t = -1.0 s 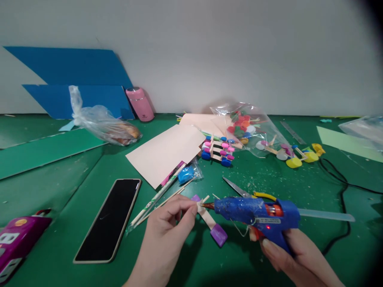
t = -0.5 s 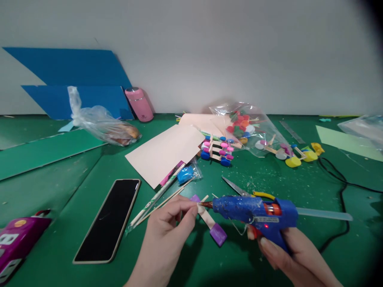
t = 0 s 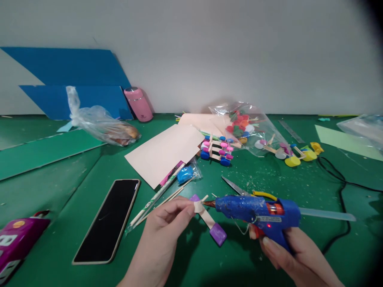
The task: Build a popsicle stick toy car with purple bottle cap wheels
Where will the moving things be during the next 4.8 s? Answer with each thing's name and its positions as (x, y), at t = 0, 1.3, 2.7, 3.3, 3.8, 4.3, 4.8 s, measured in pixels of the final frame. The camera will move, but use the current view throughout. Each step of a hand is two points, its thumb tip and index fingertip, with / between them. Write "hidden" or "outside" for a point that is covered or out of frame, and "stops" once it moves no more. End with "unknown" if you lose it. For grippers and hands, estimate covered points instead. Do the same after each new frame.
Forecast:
blue hot glue gun: (264, 215) (284, 177) (287, 181) stops
small cut popsicle stick piece: (198, 206) (195, 194) (209, 200) hidden hidden hidden hidden
left hand: (194, 205)/(195, 205) (194, 196)/(195, 197) (208, 198)/(207, 204) (208, 201)/(206, 206) (208, 195)/(209, 203) (200, 205)/(202, 205) (200, 206)/(204, 206)
right hand: (260, 237)/(252, 239) (289, 184)/(289, 189) (218, 217)/(214, 209) (214, 213)/(209, 208) (220, 209)/(216, 203) (218, 198)/(212, 192) (213, 199)/(207, 200)

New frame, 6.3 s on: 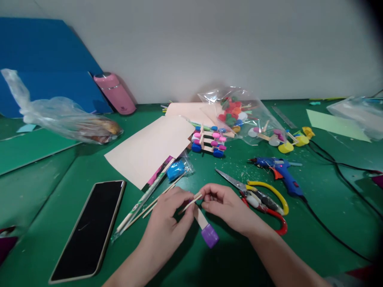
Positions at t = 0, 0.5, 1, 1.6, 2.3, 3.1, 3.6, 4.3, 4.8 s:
left hand: (194, 203)/(200, 203) (194, 203)/(202, 200) (192, 204)/(204, 196) (189, 206)/(202, 196) (196, 197)/(200, 199) (196, 200)/(200, 200) (193, 198)/(196, 202) (194, 202)/(193, 197) (187, 202)/(194, 200)
right hand: (201, 205)/(200, 201) (203, 205)/(200, 202) (203, 206)/(200, 203) (199, 197)/(200, 201) (197, 195)/(200, 200) (198, 197)/(201, 192) (197, 193)/(199, 194) (204, 188)/(200, 193) (194, 186)/(193, 181)

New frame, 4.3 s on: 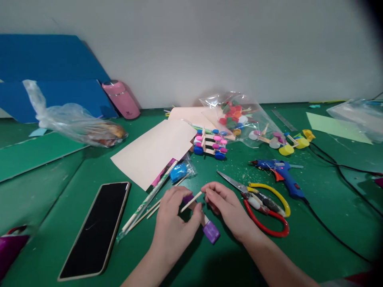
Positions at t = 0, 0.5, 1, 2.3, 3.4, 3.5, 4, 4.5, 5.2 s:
left hand: (196, 202)/(195, 197) (189, 202)/(196, 200) (190, 202)/(196, 201) (193, 200)/(197, 205) (194, 202)/(198, 202) (195, 202)/(199, 202) (194, 203)/(199, 197) (196, 203)/(201, 200) (192, 216)/(186, 199)
right hand: (206, 188)/(202, 194) (197, 186)/(196, 182) (197, 186)/(195, 182) (198, 194)/(200, 201) (199, 194)/(199, 201) (200, 194)/(200, 201) (206, 193)/(200, 193) (207, 202)/(203, 200) (201, 213)/(195, 210)

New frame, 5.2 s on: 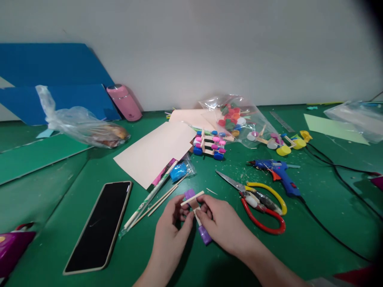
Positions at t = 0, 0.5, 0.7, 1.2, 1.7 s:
popsicle stick toy car with purple wheels: (198, 217) (199, 225) (198, 221) (188, 225) (186, 225)
left hand: (192, 213)/(186, 198) (196, 200)/(195, 191) (198, 194)/(202, 194) (195, 194)/(202, 201) (196, 194)/(202, 199)
right hand: (200, 210)/(194, 207) (194, 212)/(197, 191) (195, 212)/(199, 184) (211, 196)/(205, 189) (216, 194)/(211, 188)

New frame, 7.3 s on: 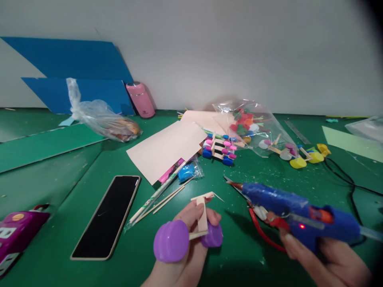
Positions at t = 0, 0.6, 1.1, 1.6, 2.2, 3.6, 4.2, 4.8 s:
blue hot glue gun: (299, 214) (287, 184) (290, 186) stops
popsicle stick toy car with purple wheels: (198, 233) (205, 234) (218, 245) (218, 246) (218, 245) (215, 244) (213, 265) (214, 264)
left hand: (205, 200)/(212, 200) (210, 202)/(217, 207) (227, 214)/(224, 204) (229, 216)/(225, 202) (227, 216)/(224, 203) (223, 217)/(225, 205) (229, 229)/(238, 230) (226, 228)/(237, 228)
right hand: (287, 235)/(284, 224) (285, 192)/(295, 183) (229, 213)/(222, 195) (228, 211)/(218, 190) (228, 212)/(219, 188) (231, 220)/(222, 183) (230, 226)/(226, 221) (229, 222)/(227, 221)

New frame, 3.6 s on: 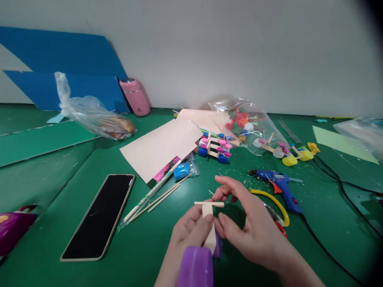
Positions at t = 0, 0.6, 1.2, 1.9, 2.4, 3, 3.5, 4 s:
popsicle stick toy car with purple wheels: (209, 240) (207, 260) (208, 258) (210, 256) stops
left hand: (217, 213)/(220, 202) (222, 225)/(231, 225) (220, 224)/(230, 223) (224, 222)/(231, 218) (221, 219)/(227, 215) (221, 219)/(227, 212) (221, 219)/(228, 212) (221, 219)/(227, 216)
right hand: (225, 216)/(217, 180) (223, 221)/(220, 217) (222, 218)/(221, 217) (223, 214)/(222, 216) (227, 214)/(216, 214) stops

